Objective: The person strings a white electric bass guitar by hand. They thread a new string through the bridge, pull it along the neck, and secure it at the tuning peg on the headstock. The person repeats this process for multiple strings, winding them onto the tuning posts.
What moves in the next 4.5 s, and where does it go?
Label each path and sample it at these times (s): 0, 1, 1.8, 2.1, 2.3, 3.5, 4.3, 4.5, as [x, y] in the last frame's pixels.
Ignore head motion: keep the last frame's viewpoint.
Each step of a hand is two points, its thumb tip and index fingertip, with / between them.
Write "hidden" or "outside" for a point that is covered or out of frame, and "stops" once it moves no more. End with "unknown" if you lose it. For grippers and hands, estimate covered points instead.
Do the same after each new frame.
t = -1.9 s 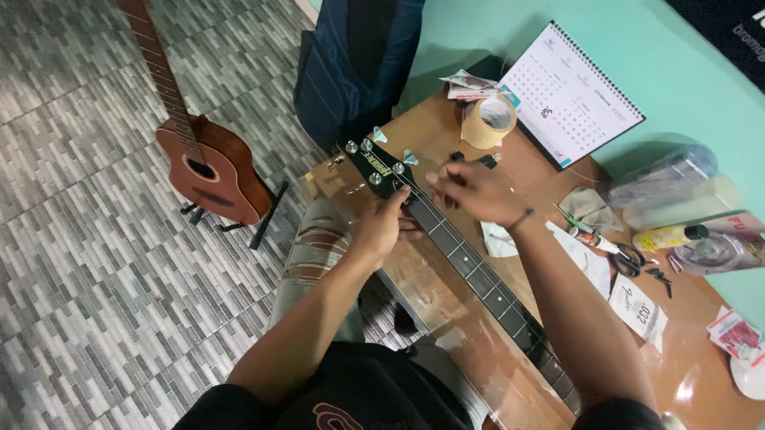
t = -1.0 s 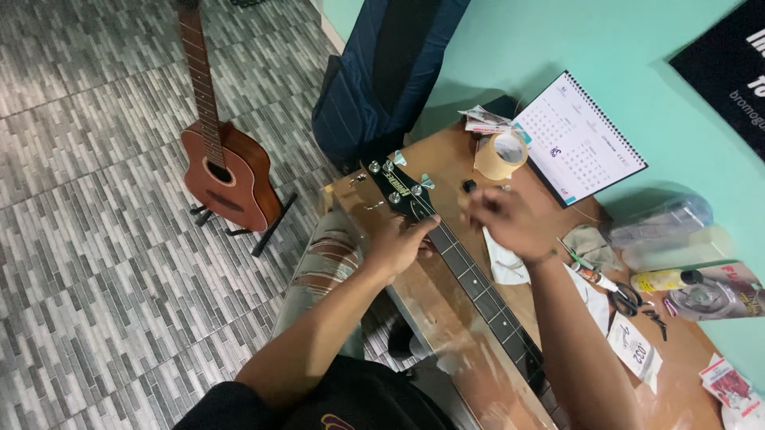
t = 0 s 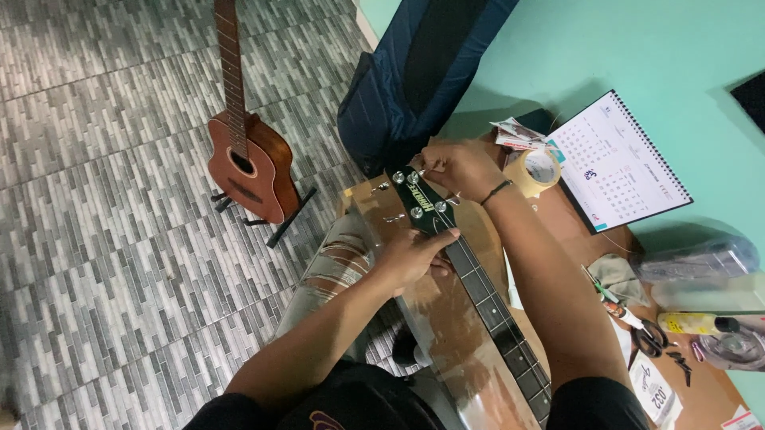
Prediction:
white electric bass guitar: [497, 320] [501, 331] [506, 345] [507, 347] [506, 346] [501, 357] [515, 340] [508, 330]
left hand: [456, 237]/[453, 244] [455, 238]/[449, 250] [458, 229]/[446, 243] [459, 233]/[443, 244] [457, 236]/[444, 246] [378, 181]/[376, 189] [402, 144]/[397, 158] [388, 139]/[385, 150]
right hand: [418, 173]/[428, 170] [407, 182]/[414, 176] [476, 284]/[482, 277] [481, 284]/[481, 278] [481, 287]/[479, 279] [449, 297]/[465, 265] [509, 353]/[526, 336] [499, 340]/[515, 321]

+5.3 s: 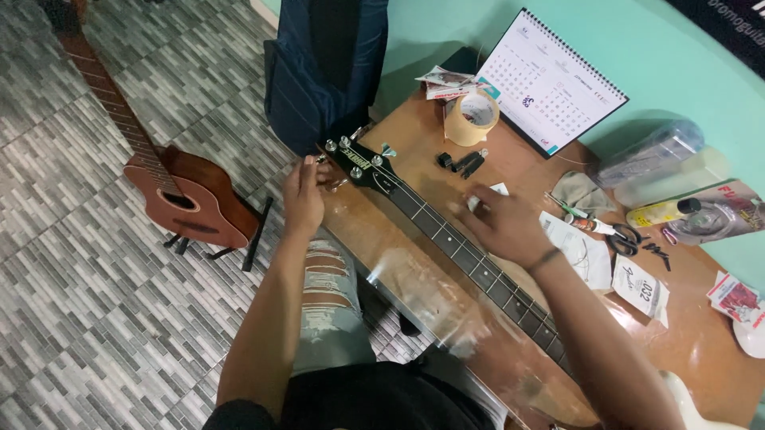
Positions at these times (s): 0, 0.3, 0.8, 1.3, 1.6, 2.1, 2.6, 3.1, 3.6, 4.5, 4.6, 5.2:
white electric bass guitar: [514, 301] [498, 298] [527, 319] [554, 347] [565, 361] stops
coiled metal bass string: [582, 259] [582, 259] [582, 259] [582, 259] [580, 268] [705, 297] outside [693, 297] [663, 284] [591, 253] [585, 248] [621, 275]
white string packet with coil: [491, 196] [491, 196] [491, 196] [491, 196] [491, 196] [491, 196] [491, 196] [491, 196] [491, 196] [547, 237] [553, 234] [532, 224]
white paper string envelope: [576, 247] [576, 247] [576, 247] [576, 247] [577, 248] [691, 294] [697, 315] [702, 302] stops
left hand: [313, 155]/[333, 164] [325, 160]/[332, 162] [333, 158]/[326, 164] [341, 151]/[318, 157] [511, 217]/[506, 192] [598, 257]/[593, 247] [656, 248]/[650, 249] [628, 233]/[634, 244] [597, 206]/[594, 212] [548, 232]/[548, 214] [552, 229]/[552, 212] [524, 220]/[519, 203]
right hand: [455, 208]/[465, 201] [399, 183]/[401, 172] [519, 231]/[515, 213] [574, 249]/[584, 238] [581, 255]/[589, 238] [688, 294]/[707, 277] [761, 328]/outside [680, 320]/[705, 305] [659, 277]/[643, 273] [559, 241]/[566, 235] [553, 241]/[555, 234] [626, 261]/[628, 250]

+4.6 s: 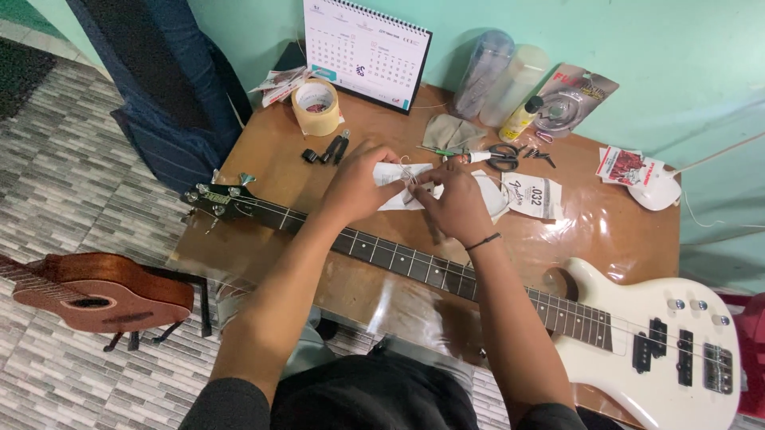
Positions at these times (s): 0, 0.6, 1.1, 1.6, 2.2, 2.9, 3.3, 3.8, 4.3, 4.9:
coiled metal bass string: [428, 188] [483, 196] [491, 193] [429, 198] [379, 225] [385, 219] [375, 209] [400, 210] [418, 210] [413, 224]
white string packet with coil: [400, 186] [389, 184] [394, 182] [372, 191] stops
left hand: [404, 182]/[398, 166] [390, 182]/[383, 168] [419, 183]/[410, 157] [405, 157]/[418, 174] [359, 171]/[354, 194] [355, 155]/[356, 190] [343, 154]/[357, 179] [354, 161]/[370, 169] [375, 190]/[390, 186] [372, 207]/[404, 207]
right hand: [417, 191]/[419, 183] [496, 179]/[496, 168] [521, 183]/[516, 179] [469, 198]/[469, 171] [418, 222]/[426, 192] [392, 207]/[412, 206] [422, 221]/[420, 179] [447, 204]/[448, 187] [462, 182]/[462, 180] [434, 195]/[435, 191]

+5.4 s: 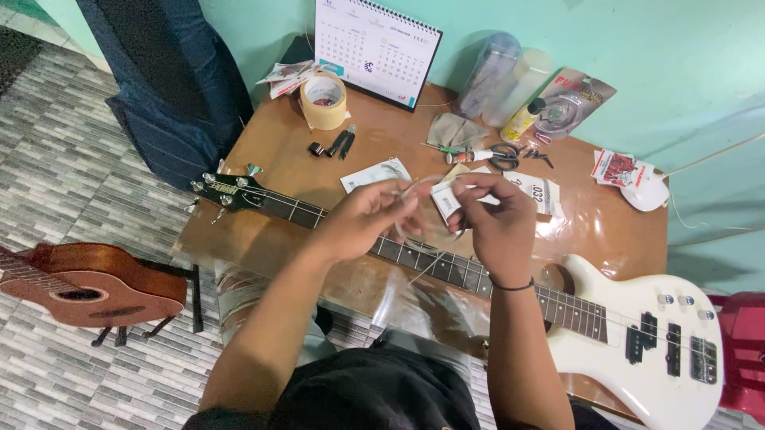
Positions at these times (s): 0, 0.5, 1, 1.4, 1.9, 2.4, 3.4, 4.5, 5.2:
coiled metal bass string: [428, 220] [399, 223] [391, 223] [377, 180] [401, 208] [398, 297] [378, 294] [411, 328] [381, 319]
left hand: [414, 201]/[426, 199] [408, 166]/[413, 190] [384, 178]/[385, 206] [339, 128]/[347, 150] [363, 179]/[372, 196] [363, 254]/[370, 274] [323, 268]/[338, 288] [392, 310]/[359, 294] [349, 321]/[352, 302]
right hand: [455, 185]/[459, 181] [421, 254]/[423, 224] [433, 238]/[433, 211] [424, 252]/[420, 247] [449, 209]/[437, 209] [436, 298]/[420, 295] [448, 301]/[457, 300] [452, 322]/[438, 311] [577, 330]/[587, 334]

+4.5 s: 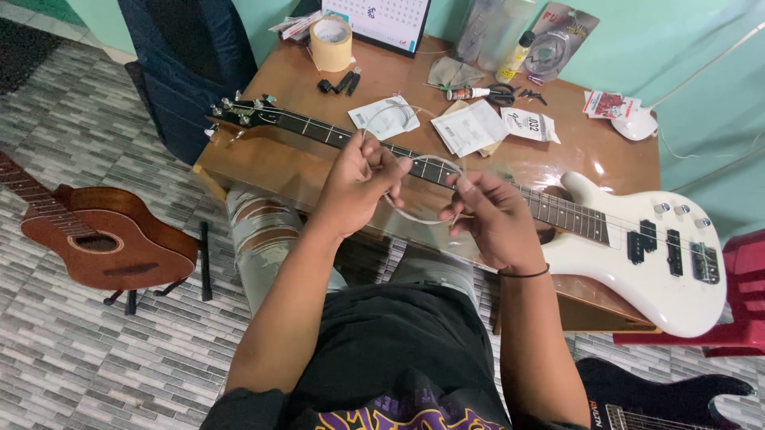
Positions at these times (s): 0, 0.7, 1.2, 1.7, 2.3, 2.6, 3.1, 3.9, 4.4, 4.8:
coiled metal bass string: [424, 190] [396, 184] [405, 206] [408, 190] [395, 181] [386, 188] [407, 196] [428, 227] [392, 183] [382, 167]
left hand: [407, 162]/[376, 155] [367, 177]/[370, 165] [384, 154]/[397, 165] [381, 156]/[396, 151] [374, 167]/[385, 144] [391, 170]/[391, 167] [424, 194]/[389, 199] [416, 209]/[421, 212] [329, 126]/[334, 145] [310, 130]/[291, 133]
right hand: [462, 183]/[449, 181] [578, 181]/[588, 181] [422, 172]/[409, 173] [448, 187]/[435, 203] [465, 178]/[456, 175] [492, 180]/[490, 188] [420, 207]/[410, 189] [448, 199]/[449, 207] [516, 179]/[503, 195] [585, 160]/[547, 182]

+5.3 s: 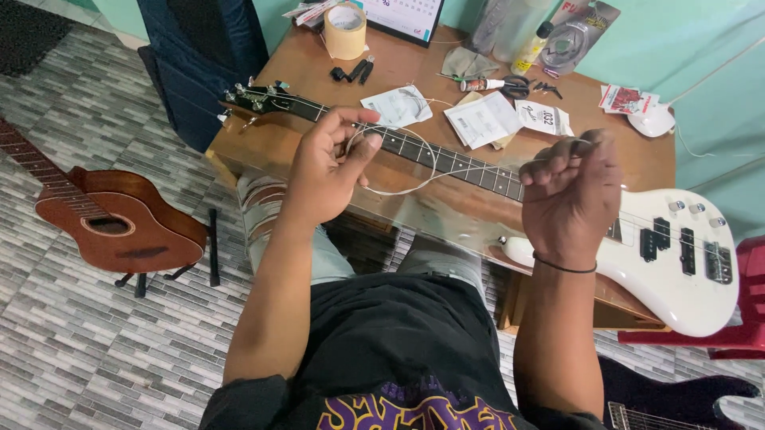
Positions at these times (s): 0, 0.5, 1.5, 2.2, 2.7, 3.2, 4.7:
coiled metal bass string: [400, 164] [421, 173] [410, 167] [426, 199] [432, 195] [439, 222] [432, 209]
left hand: [379, 141]/[374, 118] [392, 135]/[393, 122] [368, 120]/[361, 106] [403, 141]/[402, 174] [419, 140]/[414, 173] [432, 161]/[422, 192] [424, 151]/[416, 173]
right hand: [602, 147]/[584, 148] [517, 188]/[515, 190] [466, 167]/[483, 143] [514, 170]/[514, 173] [435, 180]/[441, 182] [451, 186]/[444, 175] [456, 161]/[467, 152]

